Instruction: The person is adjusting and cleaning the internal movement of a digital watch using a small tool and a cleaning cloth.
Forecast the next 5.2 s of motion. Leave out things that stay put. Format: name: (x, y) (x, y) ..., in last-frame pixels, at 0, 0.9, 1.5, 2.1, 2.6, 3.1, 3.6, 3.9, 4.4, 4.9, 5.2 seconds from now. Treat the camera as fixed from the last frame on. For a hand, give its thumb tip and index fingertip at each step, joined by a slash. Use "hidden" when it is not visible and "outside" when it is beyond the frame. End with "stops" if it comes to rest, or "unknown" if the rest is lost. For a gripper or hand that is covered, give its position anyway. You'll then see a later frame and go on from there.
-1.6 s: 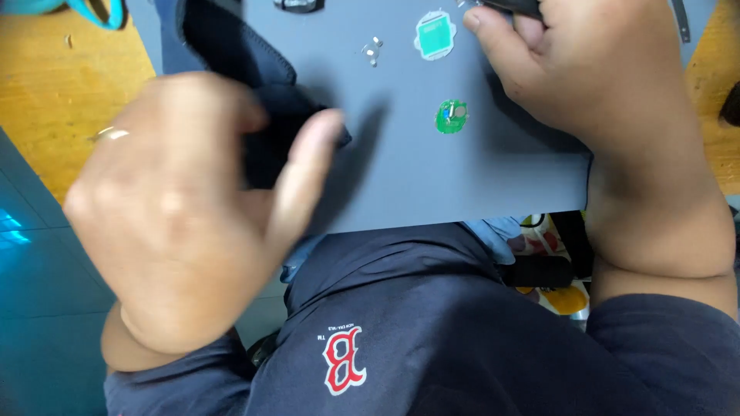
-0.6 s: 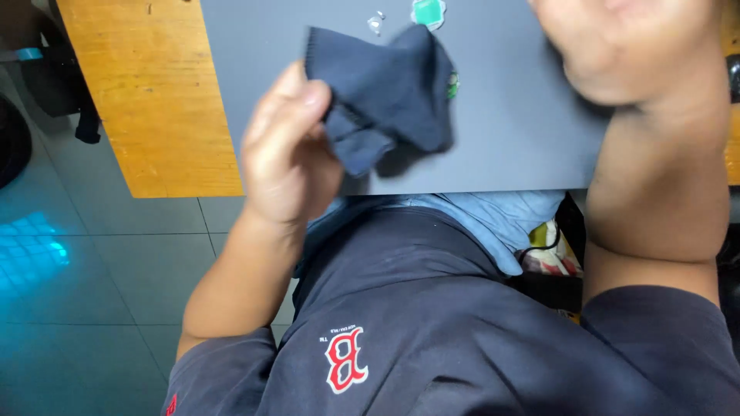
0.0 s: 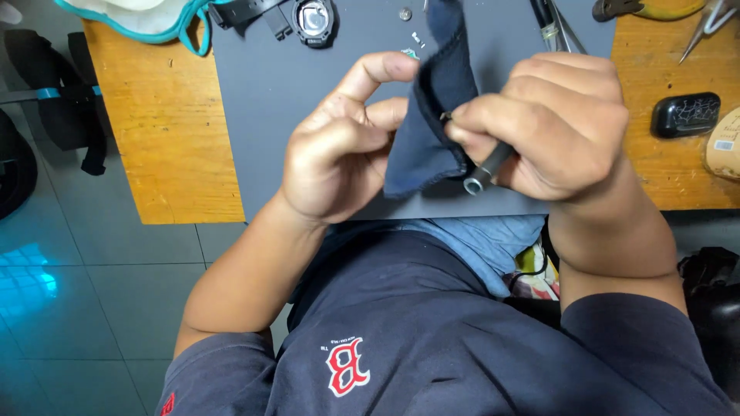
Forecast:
dark blue cleaning cloth: (430, 116) (405, 120) (407, 104) (416, 107) (438, 105) (427, 102) (425, 110) (432, 113) (435, 117) (402, 126) (267, 131)
black precision screwdriver: (499, 156) (506, 166) (493, 62) hidden hidden hidden hidden hidden hidden (485, 89) (485, 89)
tiny metal clip: (445, 116) hidden hidden hidden hidden hidden hidden hidden (438, 110) (449, 82) (455, 65)
left hand: (388, 132)/(410, 74) (391, 88)/(382, 60) (362, 105)/(356, 50) (385, 85)/(400, 39) (428, 105)/(435, 46) (422, 88)/(423, 43) (410, 97)/(406, 38) (415, 94)/(412, 43) (416, 100)/(419, 70) (361, 120)/(349, 85) (212, 107)/(213, 101)
right hand: (451, 134)/(459, 111) (465, 139)/(471, 100) (471, 76)/(474, 48) (427, 150)/(426, 118) (437, 144)/(464, 111) (443, 111)/(455, 103) (438, 125)/(447, 101) (445, 106)/(429, 102) (417, 125)/(444, 89) (480, 104)/(499, 95) (438, 73)/(469, 54)

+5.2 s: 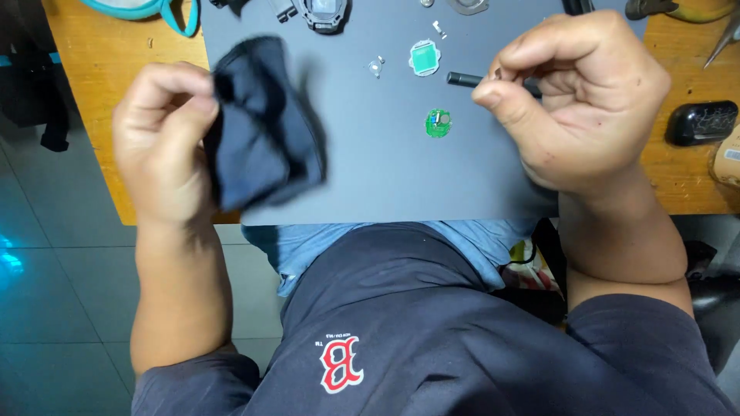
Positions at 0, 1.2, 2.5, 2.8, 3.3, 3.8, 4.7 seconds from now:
dark blue cleaning cloth: (264, 125) (235, 97) stops
tiny metal clip: (498, 73) hidden (479, 58) (459, 43) (459, 39) (454, 42) (449, 46)
left hand: (206, 105)/(206, 98) (438, 78)/(451, 69) (448, 107)/(429, 128) (452, 122)/(422, 113) (439, 102)/(424, 55) (439, 97)/(417, 47) (440, 100)/(431, 46)
right hand: (476, 80)/(517, 61) (450, 100)/(474, 46) (467, 67)/(482, 56) (457, 46)/(467, 33) (459, 39)/(465, 24) (449, 41)/(465, 28) (444, 43)/(452, 33)

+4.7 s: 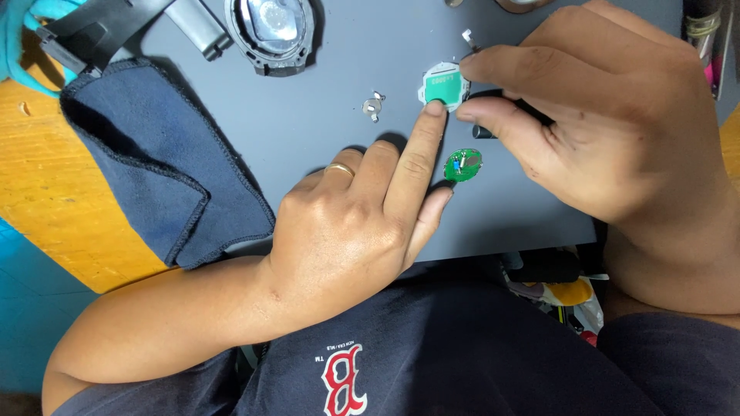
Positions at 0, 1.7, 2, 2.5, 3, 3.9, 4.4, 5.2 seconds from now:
dark blue cleaning cloth: (165, 164) (165, 164) (171, 187) (378, 320) (398, 320) (379, 335) (399, 328) (371, 313)
left hand: (450, 183)/(437, 105) (178, 286)/(98, 270) (116, 291)/(104, 308) outside outside/(376, 395) outside outside outside
right hand: (458, 81)/(471, 72) (491, 24)/(539, 7) (523, 115)/(532, 118) outside outside outside unknown

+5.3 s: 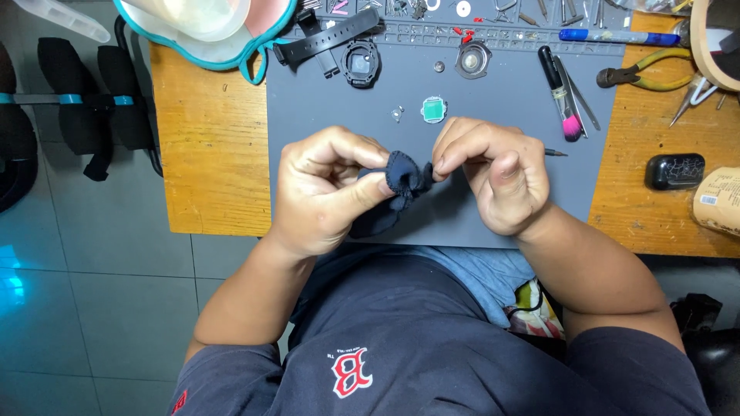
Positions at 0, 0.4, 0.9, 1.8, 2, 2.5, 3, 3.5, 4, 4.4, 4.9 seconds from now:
dark blue cleaning cloth: (395, 188) (412, 189) (422, 192) (423, 188) (424, 190) (426, 189) (424, 170) (436, 163) (436, 162) (437, 168) (434, 174)
left hand: (396, 181)/(379, 165) (410, 180)/(409, 165) (422, 181)/(388, 133) (426, 185)/(419, 121) (428, 185)/(427, 136) (420, 175)/(422, 165) (414, 168)/(413, 149) (419, 174)/(418, 161) (420, 174)/(418, 162) (419, 177)/(418, 164) (411, 181)/(410, 172)
right hand: (505, 156)/(442, 170) (472, 209)/(443, 160) (436, 198)/(445, 175) (443, 189)/(447, 175) (443, 195)/(447, 180) (467, 162)/(505, 162) (433, 191)/(457, 149) (444, 183)/(450, 172) (466, 181)/(455, 169) (440, 182)/(441, 165) (470, 175)/(475, 163)

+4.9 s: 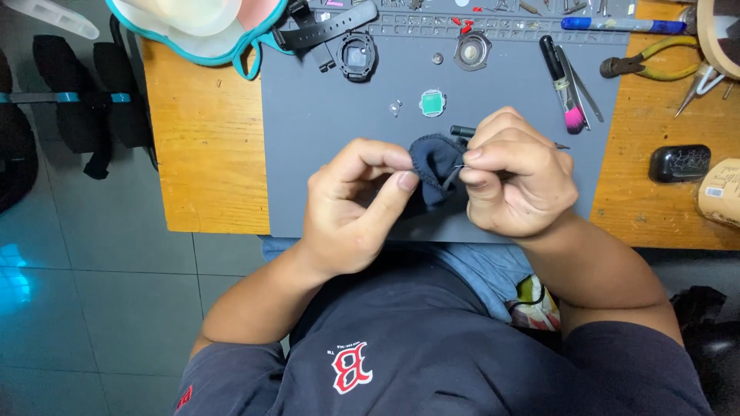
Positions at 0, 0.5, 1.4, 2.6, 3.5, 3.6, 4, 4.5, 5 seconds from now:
dark blue cleaning cloth: (432, 169) (269, 154) (254, 117) stops
tiny metal clip: (454, 172) (489, 116) (427, 94) (416, 98) hidden hidden hidden hidden hidden
left hand: (408, 177)/(407, 167) (222, 102)/(232, 91) (419, 99)/(417, 109) (401, 121)/(372, 134) (413, 123)/(415, 85) (413, 123)/(415, 86) (411, 120)/(416, 87) (415, 118)/(418, 86) (418, 115)/(420, 87)
right hand: (469, 170)/(474, 157) (504, 109)/(500, 106) (433, 98)/(430, 84) (421, 103)/(421, 86) (423, 93)/(425, 87) (426, 92)/(426, 88) (427, 94)/(427, 86) (433, 101)/(430, 81) (435, 100)/(435, 87)

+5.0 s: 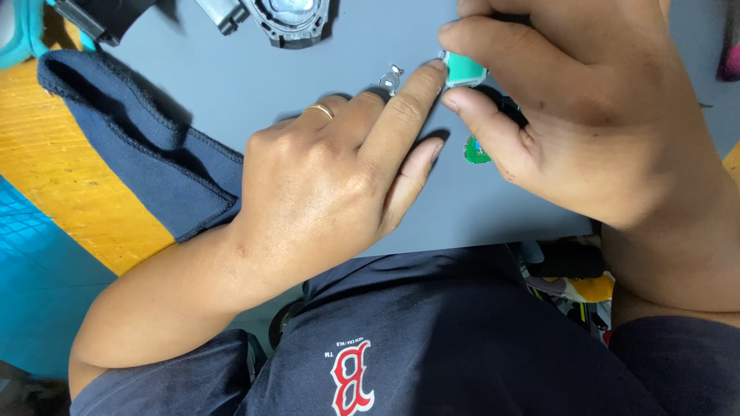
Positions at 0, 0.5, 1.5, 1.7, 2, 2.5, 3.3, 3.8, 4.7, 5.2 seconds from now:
round green circuit board: (479, 149) (479, 149) (479, 149) (479, 149) (479, 149) (479, 149) (479, 149) (482, 140) (488, 121) (438, 143)
left hand: (431, 132)/(431, 66) (431, 130)/(431, 63) (396, 111)/(402, 52) (413, 117)/(404, 61) (403, 107)/(395, 57) (402, 112)/(393, 59) (424, 138)/(414, 70) (417, 136)/(412, 69) (408, 155)/(356, 175) (418, 193)/(420, 205)
right hand: (464, 75)/(464, 54) (467, 76)/(464, 49) (464, 74)/(470, 16) (464, 72)/(468, 23) (464, 71)/(466, 30) (490, 84)/(496, 29) (508, 99)/(503, 38) (485, 148)/(463, 135) (472, 160)/(463, 114) (442, 183)/(425, 199)

